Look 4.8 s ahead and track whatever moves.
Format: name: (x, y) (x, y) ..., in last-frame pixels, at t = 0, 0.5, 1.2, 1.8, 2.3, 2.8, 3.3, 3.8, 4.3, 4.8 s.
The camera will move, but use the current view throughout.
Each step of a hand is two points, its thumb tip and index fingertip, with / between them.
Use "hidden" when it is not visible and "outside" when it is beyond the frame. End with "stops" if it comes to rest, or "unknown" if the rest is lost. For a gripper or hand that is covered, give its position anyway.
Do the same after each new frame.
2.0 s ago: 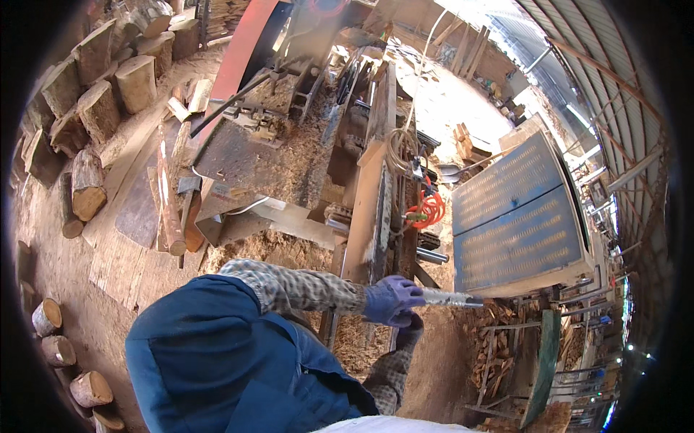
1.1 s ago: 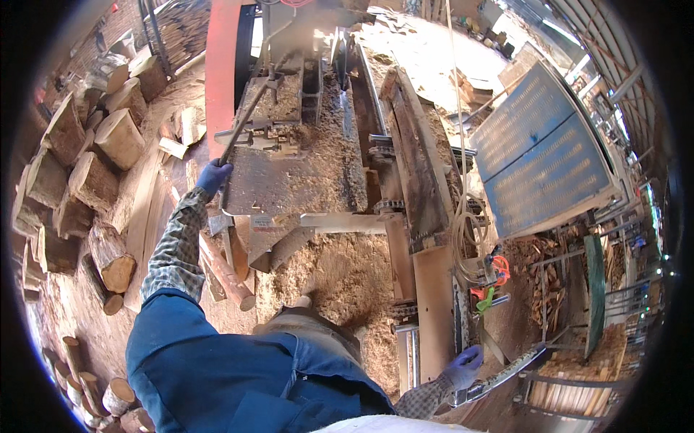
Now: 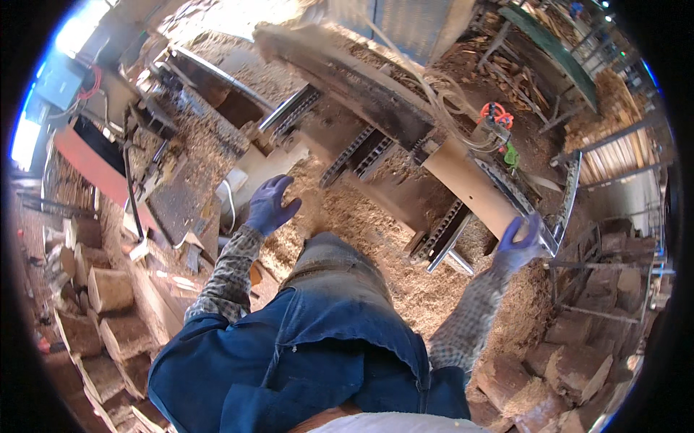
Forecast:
left hand: (298, 201)/(291, 180) (422, 123)/(423, 95) (449, 126)/(450, 108) (453, 111)/(457, 92) (406, 239)/(406, 238) (416, 322)/(416, 315) (353, 400)/(357, 396) (340, 413)/(345, 409) outside (253, 432)/(256, 431)
right hand: (519, 216)/(534, 213) (392, 304)/(390, 309) (383, 265)/(382, 270) (319, 300)/(312, 303) (333, 331)/(329, 328) (289, 317)/(284, 311) (295, 341)/(298, 332) (229, 353)/(226, 349) (244, 370)/(246, 364) (244, 363)/(246, 356)

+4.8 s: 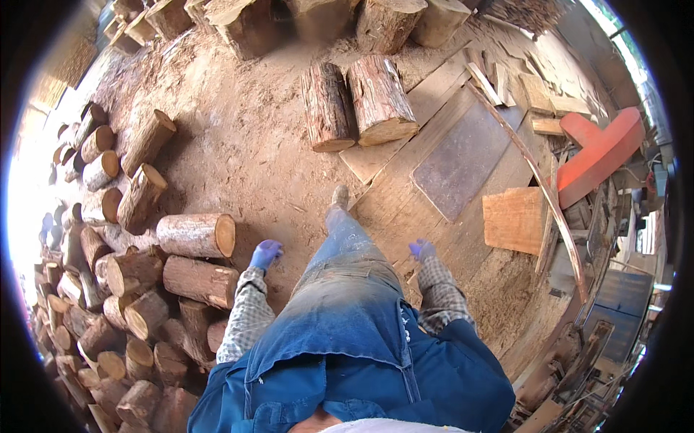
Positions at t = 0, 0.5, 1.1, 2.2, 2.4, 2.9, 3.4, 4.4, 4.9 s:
left hand: (276, 245)/(279, 248) (248, 234)/(250, 241) (263, 154)/(263, 162) (301, 125)/(297, 134) (321, 129)/(316, 138) (292, 116)/(291, 123) (291, 148)/(292, 157) (215, 113)/(218, 120) (183, 111)/(186, 118)
right hand: (408, 241)/(412, 240) (371, 153)/(376, 154) (386, 172)/(390, 178) (401, 123)/(400, 127) (415, 114)/(417, 119) (347, 134)/(348, 138) (359, 115)/(361, 120) (259, 90)/(262, 90) (239, 60)/(242, 62)

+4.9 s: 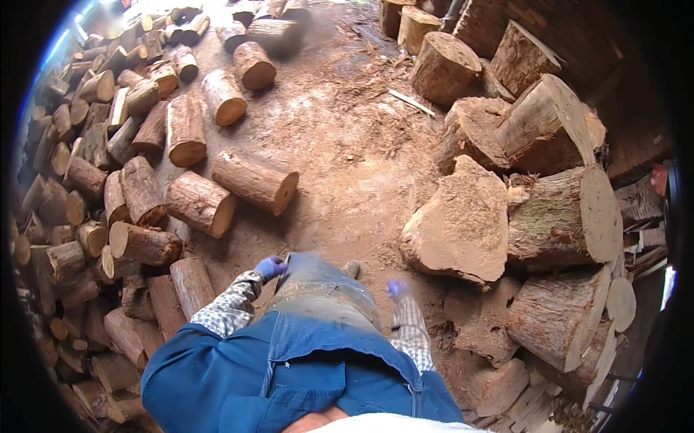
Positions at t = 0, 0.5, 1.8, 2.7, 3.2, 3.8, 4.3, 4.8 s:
left hand: (290, 264)/(287, 264) (331, 187)/(325, 192) (377, 105)/(372, 110) (370, 68)/(367, 73) (370, 66)/(367, 73) (378, 61)/(377, 68) (331, 64)/(330, 71) (357, 36)/(357, 42)
right hand: (389, 281)/(387, 285) (405, 216)/(403, 221) (446, 142)/(447, 147) (448, 94)/(447, 99) (436, 100)/(438, 106) (441, 84)/(442, 89) (424, 66)/(424, 72) (413, 57)/(414, 62)

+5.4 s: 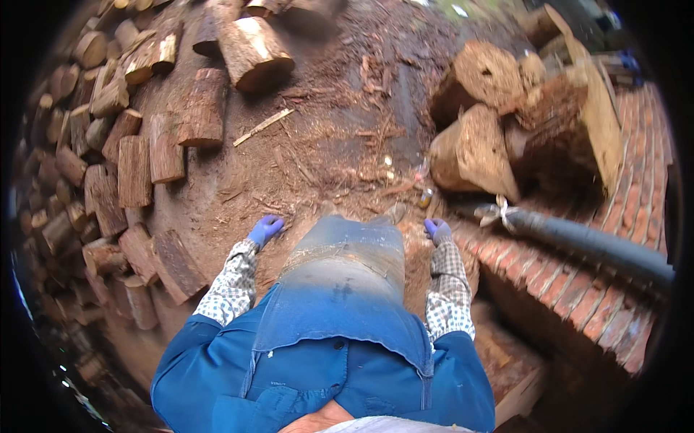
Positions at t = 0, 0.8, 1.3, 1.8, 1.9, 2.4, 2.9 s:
left hand: (284, 220)/(285, 221) (275, 255)/(276, 257) (293, 262)/(298, 263) (271, 278)/(275, 278) (260, 266)/(263, 265) (299, 288)/(305, 284) (323, 263)/(331, 258)
right hand: (424, 219)/(425, 222) (378, 177)/(380, 178) (380, 171)/(384, 172) (329, 171)/(334, 172) (322, 177)/(327, 176) (283, 142)/(291, 140) (215, 196)/(221, 196)

